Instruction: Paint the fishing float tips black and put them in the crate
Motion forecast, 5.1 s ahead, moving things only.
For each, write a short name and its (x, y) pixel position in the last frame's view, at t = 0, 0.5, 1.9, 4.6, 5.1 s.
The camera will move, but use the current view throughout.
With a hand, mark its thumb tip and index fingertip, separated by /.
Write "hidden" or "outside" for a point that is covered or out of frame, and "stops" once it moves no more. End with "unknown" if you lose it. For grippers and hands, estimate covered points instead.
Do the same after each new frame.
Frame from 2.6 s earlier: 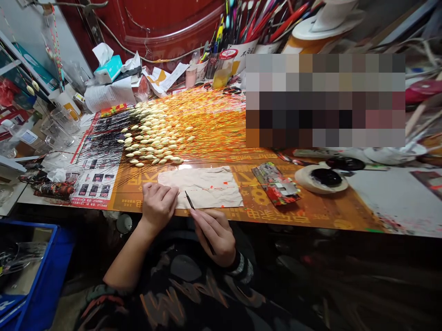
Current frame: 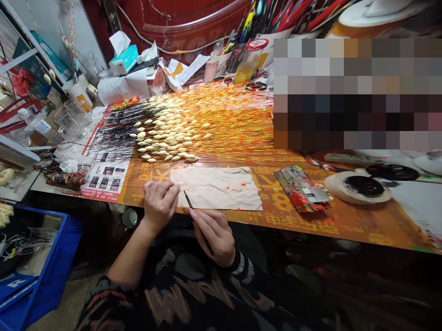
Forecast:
fishing float with cream body: (173, 188) (173, 187) (173, 188) outside outside
left hand: (177, 192)/(181, 186) (177, 192)/(180, 186) (176, 192)/(180, 185) outside (1, 239)/(2, 236)

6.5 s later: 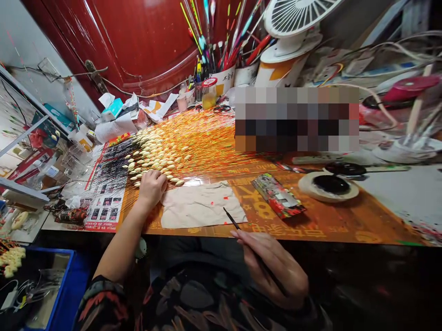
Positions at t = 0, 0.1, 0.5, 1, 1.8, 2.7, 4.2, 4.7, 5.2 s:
thin black paintbrush: (250, 246) (248, 246) (247, 248) (252, 250) (242, 242) (247, 241) hidden hidden (253, 224)
fishing float with cream body: hidden hidden hidden (168, 180) (152, 201) (168, 188) (167, 213) (165, 214) (160, 211)
left hand: (166, 180)/(165, 182) (166, 181)/(164, 182) (165, 180)/(164, 182) (164, 180)/(162, 183) (141, 207)/(143, 205) (155, 197)/(159, 191) (120, 220)/(127, 213) (118, 220)/(126, 214) (109, 221)/(118, 213)
right hand: (243, 246)/(242, 235) (242, 247)/(241, 235) (241, 249)/(239, 238) (244, 250)/(242, 238) (235, 241)/(230, 231) (242, 241)/(238, 229) unknown

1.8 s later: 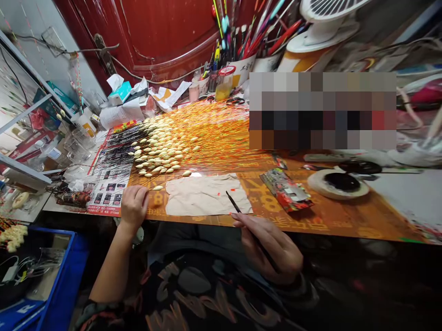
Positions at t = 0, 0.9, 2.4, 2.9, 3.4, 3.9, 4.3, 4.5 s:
thin black paintbrush: (250, 228) (256, 228) hidden hidden (261, 212) (264, 201) (373, 223) outside
fishing float with cream body: (158, 188) (176, 176) (171, 201) (170, 201) (165, 199) (164, 195) (163, 192) (163, 192)
left hand: (146, 193)/(149, 191) (162, 183)/(167, 178) (124, 205)/(130, 199) (122, 205)/(129, 200) (113, 205)/(121, 198) (183, 198)/(191, 188) (205, 193)/(212, 185) (207, 193)/(213, 186)
right hand: (241, 228)/(241, 217) (249, 228)/(250, 215) unknown

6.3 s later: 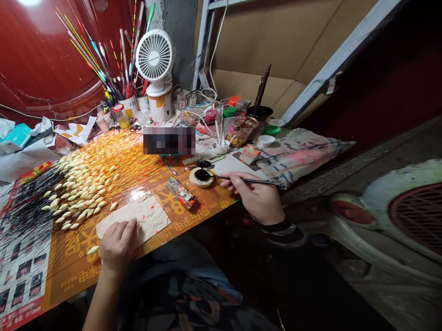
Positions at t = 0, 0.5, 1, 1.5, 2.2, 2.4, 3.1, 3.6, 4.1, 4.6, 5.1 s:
thin black paintbrush: (243, 179) (209, 230) (202, 227) (202, 226) (195, 227) (196, 230) (189, 233) (194, 232) (193, 229) (194, 231) (183, 237)
right hand: (231, 175)/(222, 176) (204, 226)/(197, 218) (196, 224)/(192, 215) (195, 225)/(192, 217) (191, 228)/(185, 219) (191, 229)/(186, 221) (186, 232)/(180, 224) (190, 230)/(185, 223) (189, 228)/(185, 220) (190, 229)/(185, 221) (182, 237)/(176, 229)

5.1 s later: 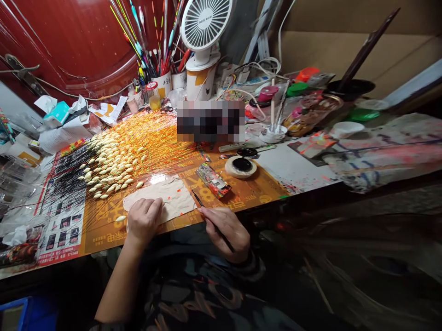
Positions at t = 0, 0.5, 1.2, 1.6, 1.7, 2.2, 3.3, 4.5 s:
thin black paintbrush: (211, 220) (209, 218) (205, 222) (203, 226) (202, 226) (202, 227) (200, 228) (198, 227)
right hand: (208, 221)/(204, 211) (207, 220)/(202, 210) (203, 222)/(197, 213) (201, 227)/(195, 216) (199, 226)/(194, 216) (198, 227)/(193, 217) (196, 227)/(191, 219) (196, 229)/(189, 219)

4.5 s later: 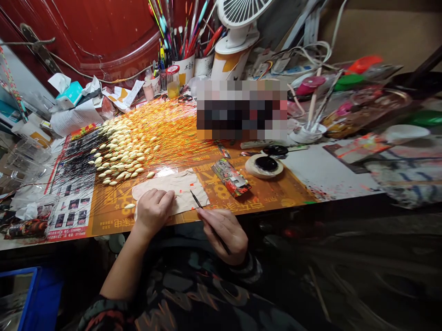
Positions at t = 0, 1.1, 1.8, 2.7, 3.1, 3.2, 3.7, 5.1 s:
thin black paintbrush: (209, 222) (345, 187) (312, 169) (344, 179) (222, 228) (210, 228) (203, 223) (199, 227)
right hand: (206, 223)/(202, 213) (328, 178)/(311, 171) (294, 166)/(282, 164) (331, 168)/(311, 168) (220, 228)/(214, 219) (208, 228)/(204, 219) (200, 225)/(195, 214) (196, 228)/(190, 217)

